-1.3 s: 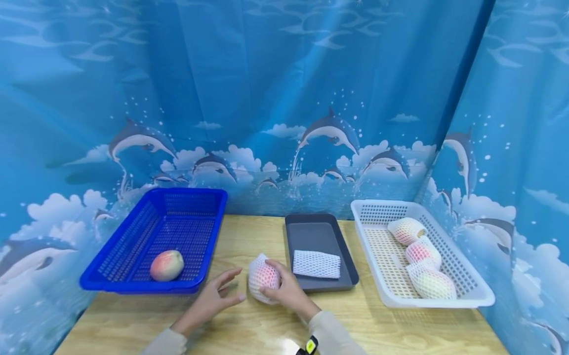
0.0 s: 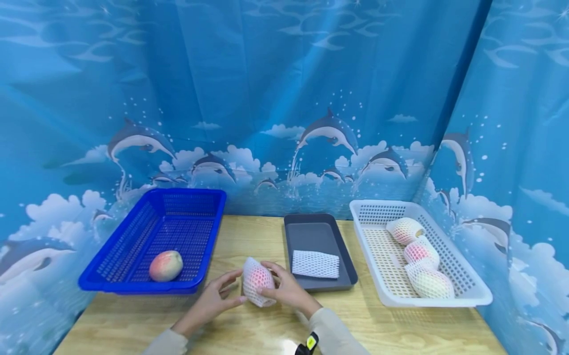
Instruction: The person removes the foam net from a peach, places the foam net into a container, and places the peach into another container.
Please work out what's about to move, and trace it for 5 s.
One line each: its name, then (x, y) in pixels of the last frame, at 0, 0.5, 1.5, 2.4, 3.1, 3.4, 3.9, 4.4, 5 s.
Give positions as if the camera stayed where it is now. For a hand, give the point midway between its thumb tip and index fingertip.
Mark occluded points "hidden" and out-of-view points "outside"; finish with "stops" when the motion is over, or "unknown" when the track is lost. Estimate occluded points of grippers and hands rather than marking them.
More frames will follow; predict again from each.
left hand: (243, 284) (246, 283) (236, 275) (234, 278) (240, 278) (241, 280) (240, 281) (240, 281) (243, 272)
right hand: (259, 276) (261, 274) (297, 266) (311, 269) (280, 273) (263, 273) (254, 276) (254, 279) (265, 275)

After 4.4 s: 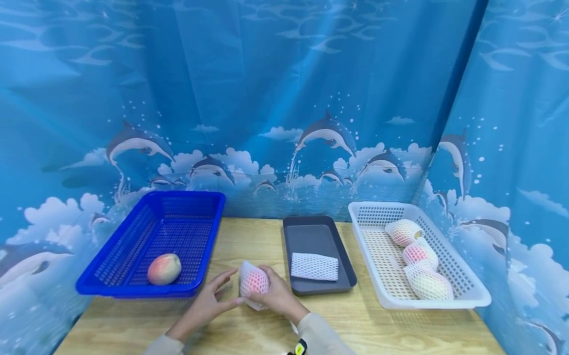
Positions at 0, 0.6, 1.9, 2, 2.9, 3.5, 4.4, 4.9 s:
pink and yellow peach: (254, 283) (265, 278) (293, 268) (293, 267) (295, 268) (292, 267) (283, 263) (275, 263)
white foam net: (253, 283) (264, 277) (291, 267) (291, 266) (293, 267) (290, 265) (286, 263) (283, 263)
left hand: (239, 284) (242, 274) (259, 243) (262, 245) (270, 261) (273, 259) (273, 260) (266, 262)
right hand: (253, 282) (264, 277) (293, 262) (293, 263) (294, 262) (294, 260) (292, 255) (295, 259)

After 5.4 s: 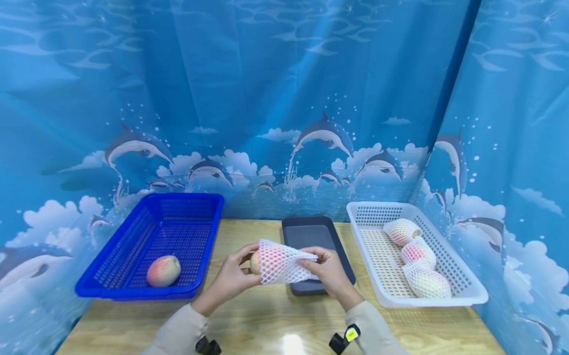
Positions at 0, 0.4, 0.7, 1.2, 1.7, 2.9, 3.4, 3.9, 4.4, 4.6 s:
pink and yellow peach: (268, 262) (262, 262) (256, 263) (245, 262) (232, 259) (173, 242) (142, 245) (138, 249) (142, 250) (143, 251)
white foam net: (284, 262) (287, 263) (293, 262) (305, 252) (311, 246) (314, 241) (312, 247) stops
left hand: (261, 262) (262, 261) (258, 261) (246, 259) (232, 256) (170, 237) (137, 240) (133, 243) (137, 244) (139, 246)
right hand: (297, 259) (300, 257) (306, 254) (318, 247) (325, 242) (328, 238) (325, 244) (323, 246) stops

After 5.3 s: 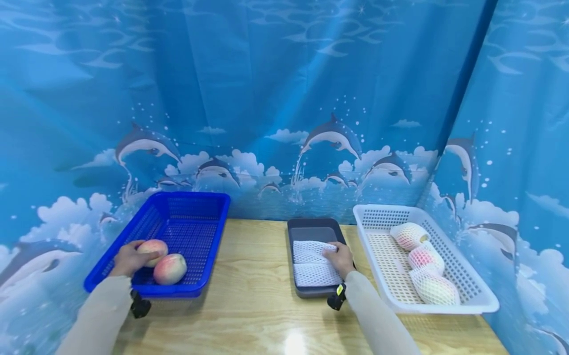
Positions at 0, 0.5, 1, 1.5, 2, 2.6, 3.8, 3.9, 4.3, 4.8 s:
left hand: (149, 248) (150, 248) (149, 247) (148, 244) (149, 240) (159, 234) unknown
right hand: (326, 250) (326, 248) (328, 246) (332, 239) (338, 231) (357, 224) (419, 248) (423, 251) (434, 260) (433, 268)

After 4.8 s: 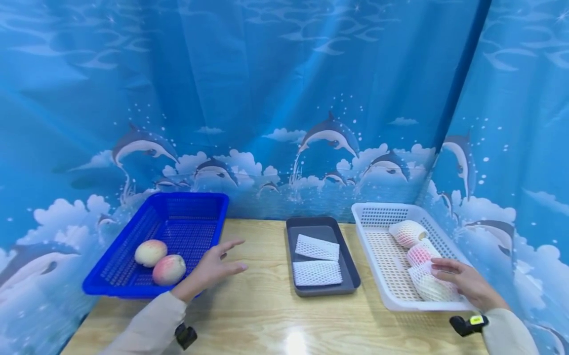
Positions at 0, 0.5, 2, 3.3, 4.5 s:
pale peach wrapped in foam net: (433, 286) (426, 283) (420, 281) (393, 251) (318, 253)
left hand: (243, 252) (252, 260) (253, 262) (256, 262) (253, 265)
right hand: (431, 265) (426, 271) (418, 275) (394, 245) (319, 246)

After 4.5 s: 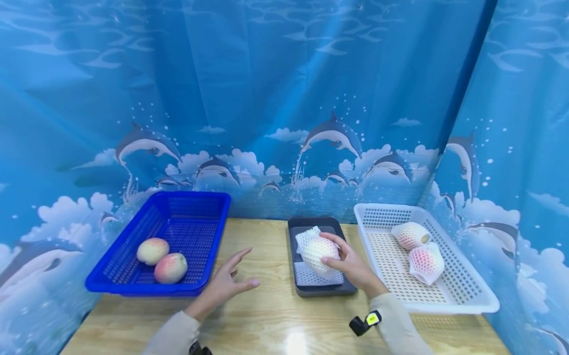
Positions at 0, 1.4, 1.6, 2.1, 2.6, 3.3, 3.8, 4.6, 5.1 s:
pale peach wrapped in foam net: (320, 253) (265, 282) stops
left hand: (254, 264) (248, 281) (249, 283) (253, 284) (256, 284) (254, 281) (249, 267) (239, 257) (233, 257)
right hand: (320, 247) (264, 275) (265, 275) (267, 273) (267, 273) (271, 269) (286, 255) (323, 246) (336, 248)

